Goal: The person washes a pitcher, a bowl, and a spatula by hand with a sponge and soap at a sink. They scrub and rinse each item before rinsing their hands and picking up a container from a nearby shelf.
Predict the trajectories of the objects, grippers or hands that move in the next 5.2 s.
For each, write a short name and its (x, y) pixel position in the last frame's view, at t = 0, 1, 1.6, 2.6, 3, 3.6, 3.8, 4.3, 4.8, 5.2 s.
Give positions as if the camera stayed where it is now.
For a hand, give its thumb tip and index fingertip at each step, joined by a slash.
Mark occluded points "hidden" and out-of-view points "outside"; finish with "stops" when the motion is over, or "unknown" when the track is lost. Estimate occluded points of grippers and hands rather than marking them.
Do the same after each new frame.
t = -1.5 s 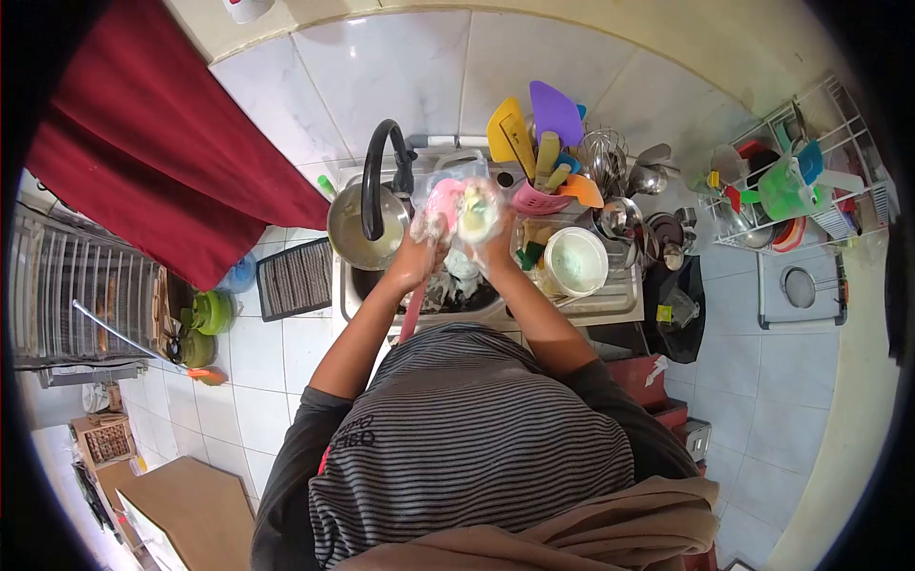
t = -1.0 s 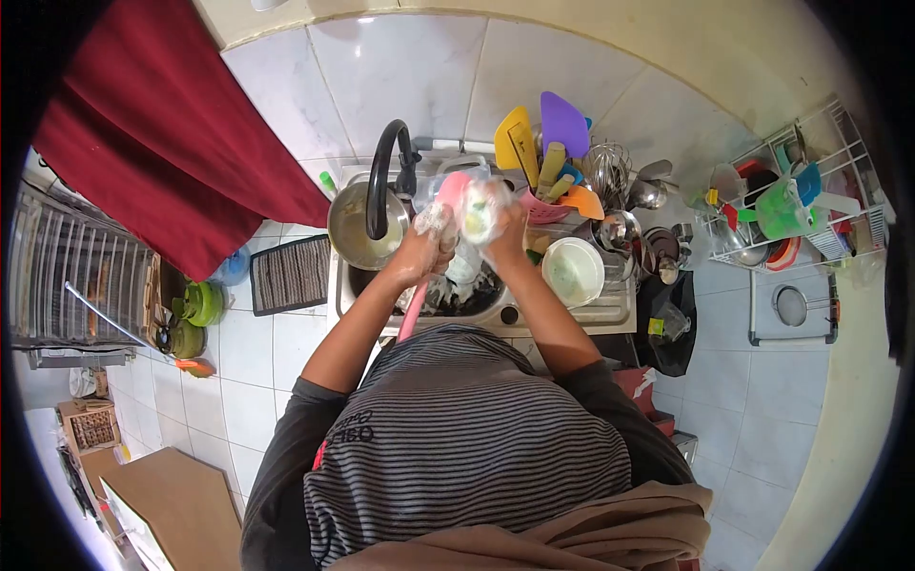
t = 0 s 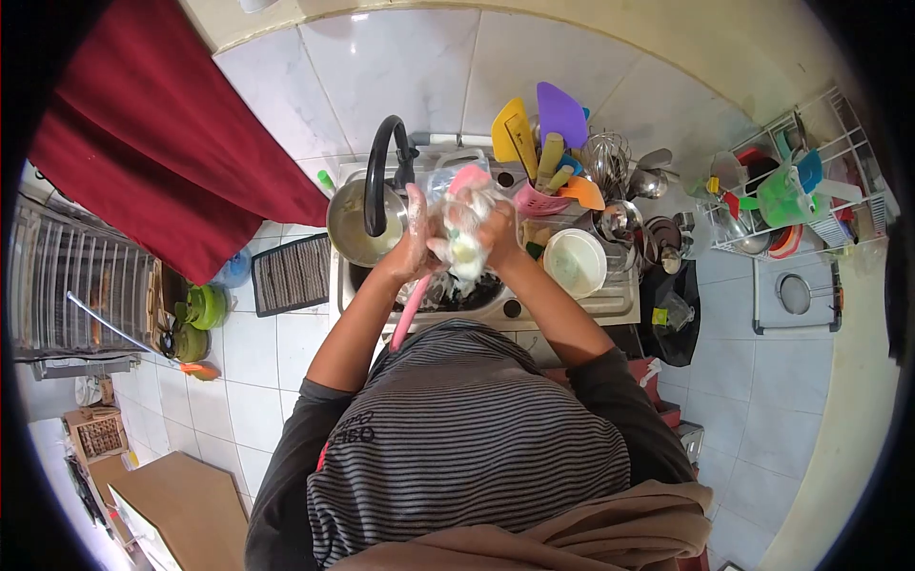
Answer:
pink spatula: (437, 246) (435, 220) (429, 198) (402, 154) (392, 149) (374, 160) (420, 159) (405, 169) (445, 191) (452, 218)
yellow and green sponge: (463, 247) (477, 216) (500, 174) (489, 190) (498, 215) (535, 212) (489, 204) (485, 238) (537, 205) (517, 170)
left hand: (408, 185)/(471, 206) (435, 167)/(452, 187) (427, 187)/(433, 195) (342, 132)/(406, 153) (345, 112)/(397, 140) (365, 120)/(384, 157) (433, 136)/(437, 165) (346, 133)/(424, 123) (468, 154)/(446, 121) (474, 173)/(478, 160)
right hand: (443, 225)/(447, 206) (463, 186)/(470, 173) (503, 141)/(500, 140) (450, 198)/(459, 182) (470, 220)/(466, 217) (528, 204)/(520, 192) (466, 218)/(462, 181) (457, 242)/(462, 230) (488, 183)/(511, 166) (480, 150)/(500, 119)

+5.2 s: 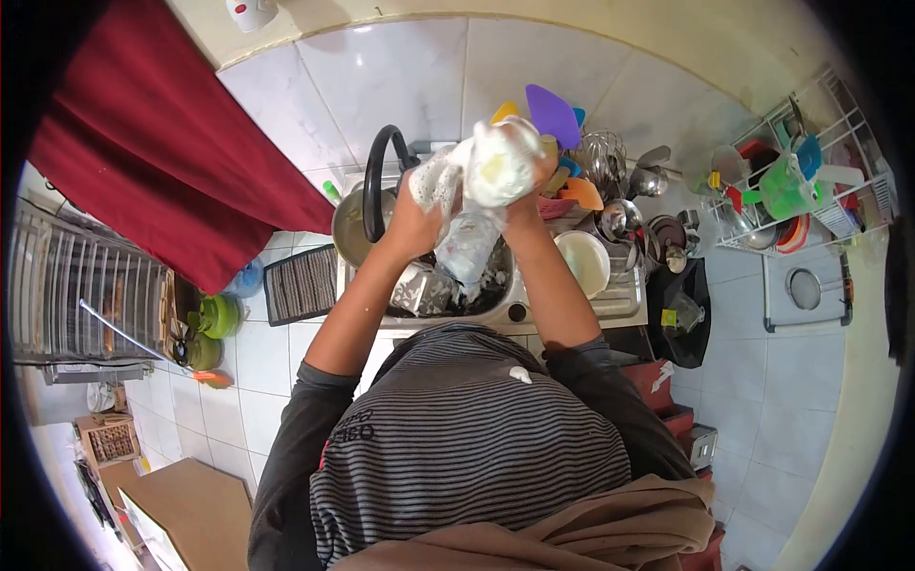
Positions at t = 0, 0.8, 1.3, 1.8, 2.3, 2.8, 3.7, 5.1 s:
pink spatula: (450, 221) (460, 256) (417, 242) (426, 239) stops
yellow and green sponge: (497, 170) (522, 253) (572, 258) (571, 258) (570, 259) (569, 259) (566, 277) (566, 277)
left hand: (462, 176)/(467, 164) (432, 276)/(429, 277) (393, 263)/(392, 258) (359, 254)/(335, 238) (373, 262)/(355, 254) (410, 204)/(395, 203) (400, 188)/(409, 187) (375, 212)/(384, 213)
right hand: (465, 153)/(482, 122) (512, 240)/(506, 226) (570, 264)/(578, 245) (558, 269)/(564, 266) (562, 271)/(567, 270) (561, 265)/(566, 252) (423, 262)/(422, 255) (374, 234)/(374, 232)

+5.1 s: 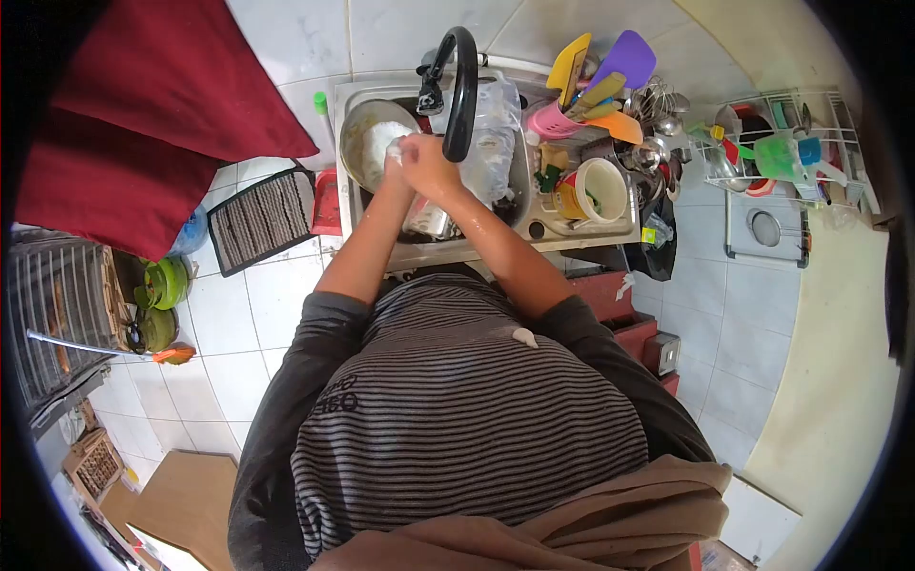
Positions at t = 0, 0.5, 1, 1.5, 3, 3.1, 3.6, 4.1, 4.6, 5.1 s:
left hand: (400, 126)/(412, 127) (399, 136)/(412, 134) (422, 136)/(431, 135) (399, 137)/(432, 139) (443, 146)/(447, 150) (443, 147)/(447, 148) (444, 146)/(446, 147) (440, 144)/(444, 147) (411, 152)/(428, 152) (413, 151)/(426, 151)
right hand: (407, 151)/(404, 149) (414, 143)/(411, 144) (443, 182)/(429, 162) (389, 140)/(386, 128) (603, 295)/(597, 185) (607, 297)/(598, 190) (629, 301)/(610, 192) (671, 288)/(611, 186) (434, 156)/(431, 169) (491, 108)/(515, 91)

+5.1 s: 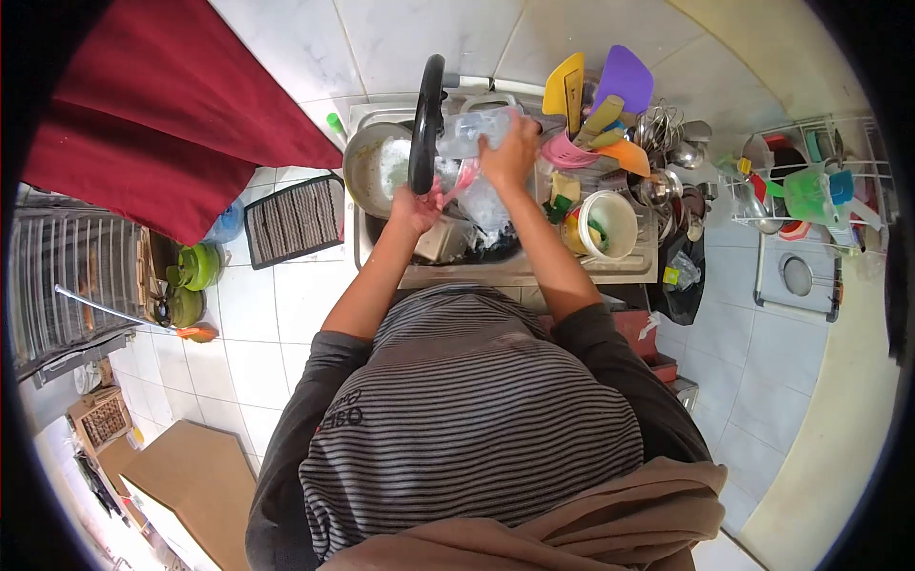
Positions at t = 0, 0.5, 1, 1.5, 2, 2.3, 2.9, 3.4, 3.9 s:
clear plastic pitcher: (479, 133) (481, 148) (440, 169) (411, 173) (409, 176) (415, 187) (417, 179) (437, 172) (437, 177)
left hand: (412, 176)/(425, 176) (424, 164)/(436, 167) (403, 157)/(446, 144) (384, 172)/(418, 160) (370, 184)/(408, 167) (374, 180)/(414, 163) (427, 170)/(375, 185) (403, 179)/(401, 175) (386, 169)/(423, 157)
right hand: (484, 136)/(509, 118) (493, 148)/(501, 153) (424, 216)/(425, 200) (383, 181)/(387, 177) (377, 178)/(377, 181) (381, 173)/(376, 180) (479, 161)/(456, 169) (488, 165)/(483, 165) (453, 214)/(462, 192)

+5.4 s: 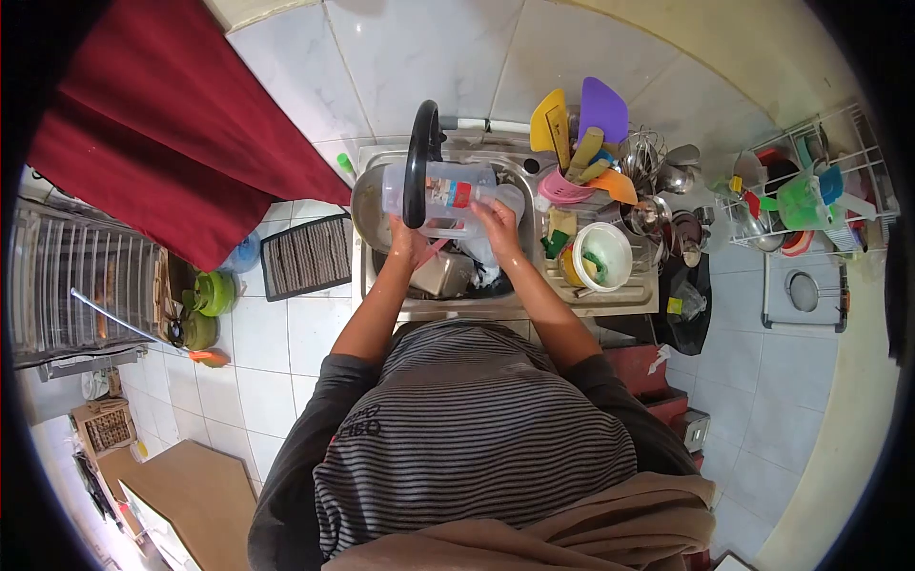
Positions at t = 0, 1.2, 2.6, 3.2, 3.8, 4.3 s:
clear plastic pitcher: (440, 193) (407, 218) (433, 208) (450, 211) (458, 234) (475, 251)
left hand: (415, 197)/(428, 189) (375, 211)/(417, 199) (379, 206)/(415, 190) (401, 209)/(427, 207) (413, 203)/(425, 211) (416, 214)/(429, 227)
right hand: (473, 206)/(471, 201) (388, 215)/(391, 214) (483, 207)/(470, 203) (458, 254)/(455, 249) (488, 264)/(481, 262) (478, 224)/(471, 222)

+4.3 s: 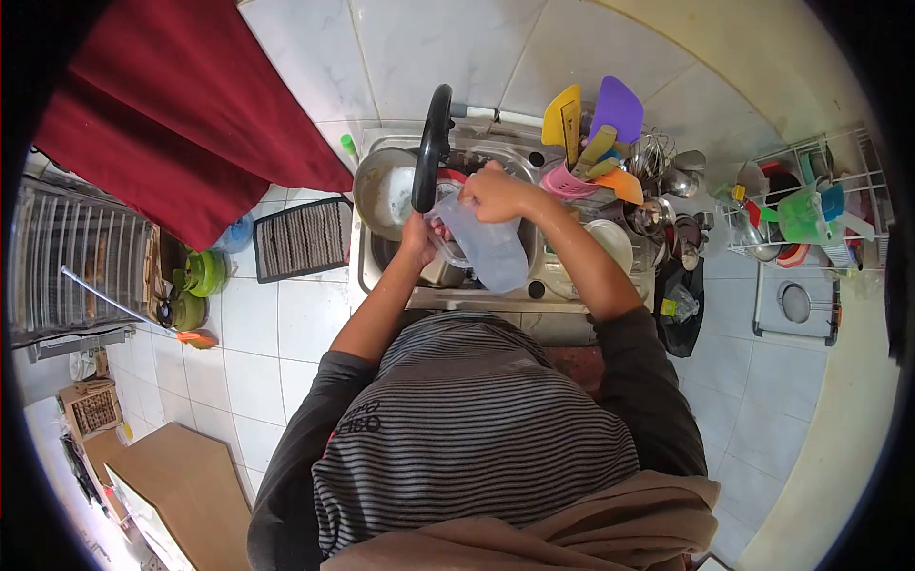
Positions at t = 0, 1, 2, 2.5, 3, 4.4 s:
clear plastic pitcher: (479, 240) (453, 207) (420, 201) (436, 190) (445, 183) (475, 187)
left hand: (421, 200)/(433, 214) (417, 185)/(450, 177) (389, 193)/(426, 182) (445, 195)/(411, 181) (404, 192)/(437, 181) (427, 205)/(443, 208)
right hand: (485, 213)/(477, 210) (477, 246)/(479, 243) (398, 216)/(408, 212) (486, 185)/(471, 189) (464, 204)/(474, 203) (470, 221)/(466, 210)

